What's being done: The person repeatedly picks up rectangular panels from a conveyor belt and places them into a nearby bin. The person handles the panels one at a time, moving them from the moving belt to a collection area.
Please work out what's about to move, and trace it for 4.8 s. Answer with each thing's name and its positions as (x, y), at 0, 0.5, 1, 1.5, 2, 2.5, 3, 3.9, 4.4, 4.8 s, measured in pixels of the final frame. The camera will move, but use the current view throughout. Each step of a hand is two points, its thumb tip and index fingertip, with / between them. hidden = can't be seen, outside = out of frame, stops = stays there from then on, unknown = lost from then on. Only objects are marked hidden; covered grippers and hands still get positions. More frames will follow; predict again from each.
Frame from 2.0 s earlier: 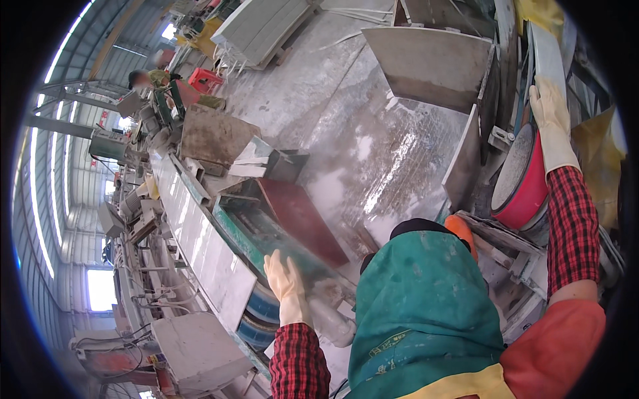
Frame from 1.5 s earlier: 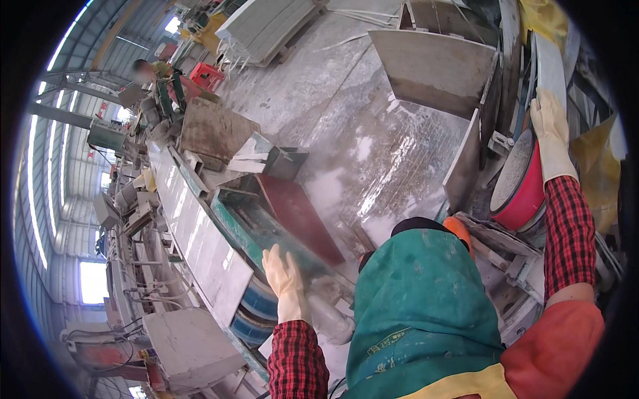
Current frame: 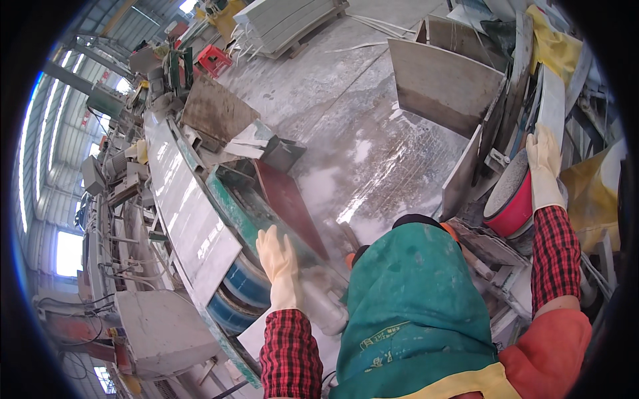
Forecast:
white rectangular stone panel: (550, 123) (548, 127) (548, 134) (547, 139) (547, 142) (545, 145) (551, 159) (483, 135) (220, 280) (227, 277)
left hand: (285, 237)/(274, 227) (284, 237)/(274, 227) (285, 236)/(275, 226) (286, 236)/(275, 226) (286, 236)/(276, 226) (287, 234)/(279, 226) (287, 234)/(279, 226) (291, 221)/(293, 211) (236, 284)/(234, 274) (231, 287)/(231, 282)
right hand: (534, 134)/(540, 124) (533, 138)/(538, 128) (532, 143)/(536, 134) (531, 147)/(534, 140) (528, 151)/(531, 142) (526, 157)/(531, 143) (524, 162)/(538, 146) (497, 189)/(506, 150) (281, 265)/(248, 259) (438, 155)/(426, 132)

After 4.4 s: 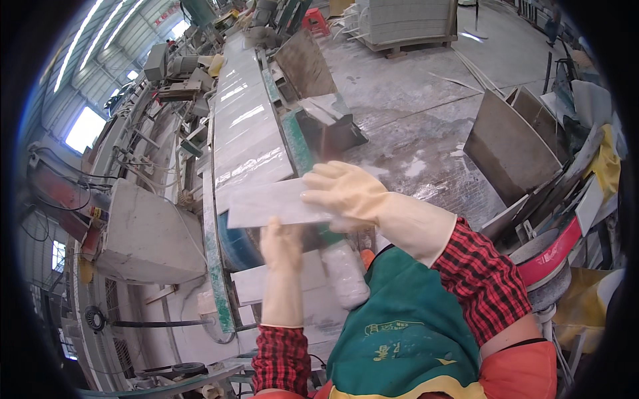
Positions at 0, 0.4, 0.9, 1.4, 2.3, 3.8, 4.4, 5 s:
white rectangular stone panel: (280, 202) (258, 212) (257, 209) (255, 212) (255, 191) stops
white rectangular stone panel: (589, 204) (589, 204) (589, 204) (589, 204) (589, 206) (584, 211) (580, 214) (578, 218)
left hand: (275, 219)/(275, 209) (253, 224)/(253, 219) (249, 218)/(253, 215) (244, 220)/(250, 232) (333, 206)/(330, 189) (337, 204)/(334, 189) stops
right hand: (341, 218)/(315, 197) (493, 196)/(493, 173) (564, 235)/(572, 229) (558, 233)/(565, 227) (570, 214)/(579, 210) (565, 222)/(574, 217) (563, 224)/(572, 220) (560, 227)/(568, 223)

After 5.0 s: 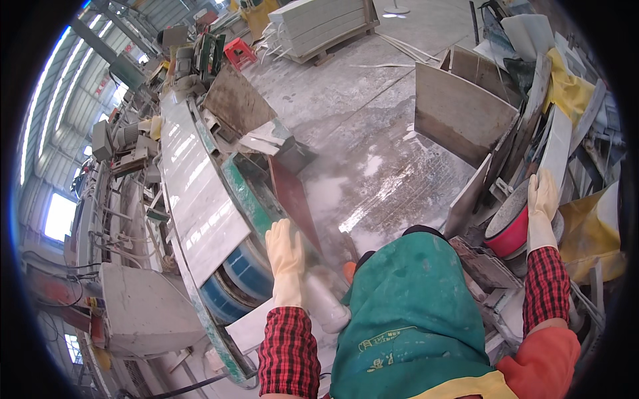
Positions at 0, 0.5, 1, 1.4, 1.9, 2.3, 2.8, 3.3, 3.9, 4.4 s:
white rectangular stone panel: (552, 165) (552, 169) (550, 173) (550, 169) (538, 150) (293, 212) (233, 267) (233, 263) stops
left hand: (297, 234)/(291, 223) (298, 233)/(291, 222) (299, 233)/(291, 221) (296, 233)/(290, 223) (299, 224)/(292, 213) (293, 229)/(301, 214) (231, 281)/(232, 274) (231, 272)/(232, 267) (227, 269)/(230, 264) (223, 271)/(226, 266)
right hand: (536, 178)/(544, 169) (536, 182)/(543, 175) (534, 186)/(539, 177) (528, 191)/(544, 179) (530, 178)/(535, 157) (363, 240)/(328, 213) (375, 205)/(355, 187) (531, 181)/(535, 166) (524, 190)/(529, 178) (521, 195)/(527, 182)

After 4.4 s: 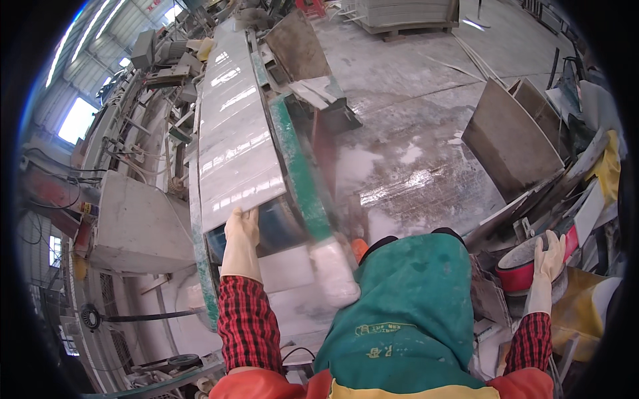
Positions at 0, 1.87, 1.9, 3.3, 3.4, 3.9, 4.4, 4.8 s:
white rectangular stone panel: (244, 201) (241, 186) stops
white rectangular stone panel: (589, 210) (586, 219) (587, 218) (582, 224) (582, 224) (579, 227) (577, 231) (575, 234)
left hand: (235, 209)/(239, 204) (321, 193)/(308, 173) stops
right hand: (542, 241)/(551, 232) (570, 222)/(579, 217) (570, 222)/(579, 217) (563, 227)/(573, 223) (563, 228)/(573, 224) (561, 229)/(571, 225) (560, 232)/(567, 228) (558, 234)/(564, 230)

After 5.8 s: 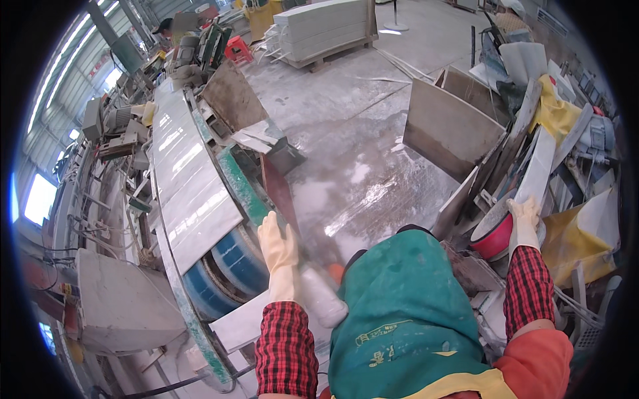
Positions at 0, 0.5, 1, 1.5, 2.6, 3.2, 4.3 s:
white rectangular stone panel: (534, 183) (543, 190) (324, 188) (223, 263) (216, 254) (218, 238) (218, 238)
left hand: (288, 227)/(273, 212) (292, 226)/(276, 213) (312, 213)/(321, 199) (224, 279)/(222, 270) (214, 266)/(220, 274) (288, 237)/(277, 220) (280, 227)/(265, 211)
right hand: (513, 205)/(534, 194) (540, 186)/(540, 182) (389, 218)/(358, 193) (324, 237)/(297, 222) (497, 192)/(500, 175) (528, 178)/(537, 168) (530, 171)/(535, 166)

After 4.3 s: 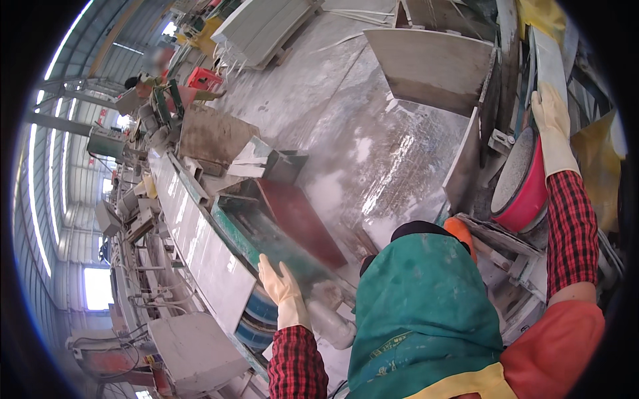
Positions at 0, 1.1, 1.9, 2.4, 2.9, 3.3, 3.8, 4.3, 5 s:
white rectangular stone panel: (551, 80) (550, 91) (548, 104) (549, 112) (549, 122) (549, 128) (547, 133) (545, 141) (549, 149)
right hand: (538, 92)/(542, 83) (536, 103)/(540, 89) (535, 113)/(541, 99) (533, 117)/(539, 104) (532, 122)/(536, 109) (533, 126)/(535, 116) (532, 132)/(535, 121) (529, 141)/(532, 124) (528, 150)/(550, 126)

